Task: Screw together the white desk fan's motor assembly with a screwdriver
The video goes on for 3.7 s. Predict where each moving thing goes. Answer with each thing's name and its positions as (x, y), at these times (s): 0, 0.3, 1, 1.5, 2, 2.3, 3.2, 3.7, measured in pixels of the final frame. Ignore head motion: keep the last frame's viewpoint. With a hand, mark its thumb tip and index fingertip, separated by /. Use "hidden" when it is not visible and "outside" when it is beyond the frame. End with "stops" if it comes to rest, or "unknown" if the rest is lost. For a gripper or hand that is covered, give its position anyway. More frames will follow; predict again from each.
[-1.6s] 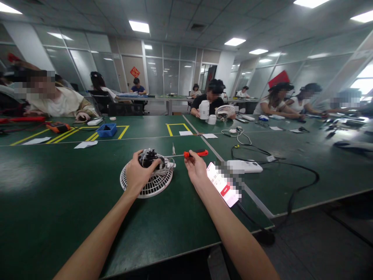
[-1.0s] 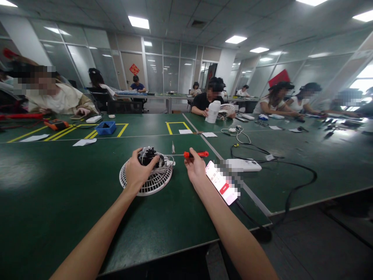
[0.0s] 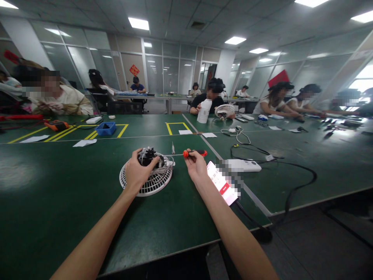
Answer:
red and black screwdriver: (189, 155) (189, 155) (189, 154) (190, 155) (189, 156) (188, 157) (184, 159) (183, 161)
left hand: (157, 157)/(143, 150) (158, 158)/(143, 149) (158, 157)/(143, 150) (157, 158)/(142, 150) (158, 158)/(143, 149) (158, 158)/(142, 150) (157, 158)/(143, 149) (149, 160)/(138, 151)
right hand: (188, 153)/(194, 151) (191, 152)/(195, 153) (188, 149)/(192, 152) (188, 151)/(191, 152) (186, 157)/(191, 154) (185, 153)/(189, 154) (180, 162)/(183, 159) (180, 164)/(187, 156)

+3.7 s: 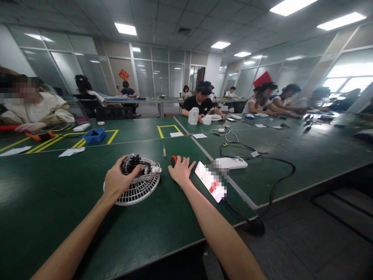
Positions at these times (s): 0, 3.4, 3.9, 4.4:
white fan grille with motor assembly: (134, 178) hidden hidden (47, 199)

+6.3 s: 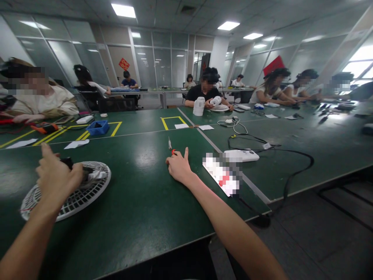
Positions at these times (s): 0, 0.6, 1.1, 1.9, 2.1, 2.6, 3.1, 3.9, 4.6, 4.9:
white fan grille with motor assembly: (69, 184) (133, 168) (147, 166) (147, 163) (147, 163) (149, 164) (148, 163) (149, 165) (154, 164) (153, 164)
red and black screwdriver: (174, 153) hidden hidden hidden hidden (177, 159) (177, 158) (178, 147) (181, 150) (182, 150)
left hand: (80, 164)/(44, 145) (143, 153)/(139, 134) (163, 155)/(152, 135) (155, 160)/(157, 156) (155, 161)/(157, 156) (148, 161)/(150, 164) (156, 160)/(153, 161) (147, 155)/(143, 159) (148, 157)/(150, 151) (149, 157)/(150, 152)
right hand: (171, 164)/(166, 165) (168, 155)/(165, 158) (166, 149)/(165, 155) (160, 155)/(157, 159) (159, 156)/(156, 159) (181, 153)/(180, 148) (174, 161)/(179, 150) (181, 146)/(185, 136) (189, 146)/(190, 147) (188, 147)/(189, 148)

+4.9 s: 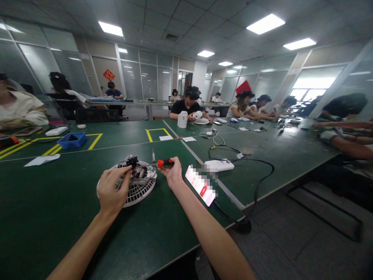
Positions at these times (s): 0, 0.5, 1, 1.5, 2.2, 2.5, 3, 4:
red and black screwdriver: (163, 163) (161, 164) (162, 166) (163, 164) (163, 159) (165, 158) (166, 159) (171, 161)
left hand: (129, 172)/(131, 167) (129, 173)/(130, 168) (133, 176)/(134, 170) (134, 173)/(133, 168) (131, 171)/(132, 167) (132, 170)/(126, 157) (132, 171)/(131, 163) (134, 170)/(120, 161)
right hand: (170, 159)/(171, 160) (169, 161)/(171, 161) (169, 162)/(170, 162) (169, 159)/(171, 160) (166, 154)/(173, 155) (169, 157)/(173, 155) (170, 157)/(173, 156) (175, 158)/(179, 158)

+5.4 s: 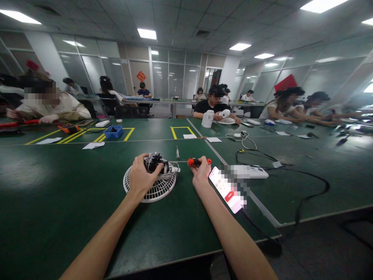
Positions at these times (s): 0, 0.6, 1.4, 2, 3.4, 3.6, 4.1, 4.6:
right hand: (199, 158)/(203, 159) (198, 155)/(204, 159) (193, 153)/(201, 159) (191, 153)/(196, 161) (193, 156)/(195, 161) (193, 159)/(194, 160) stops

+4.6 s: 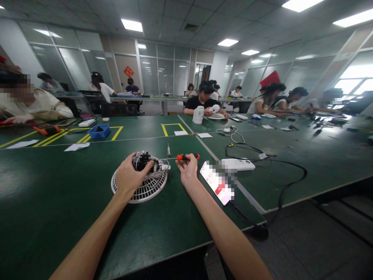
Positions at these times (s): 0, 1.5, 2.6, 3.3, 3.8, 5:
right hand: (185, 155)/(188, 156) (184, 149)/(187, 156) (181, 150)/(184, 157) stops

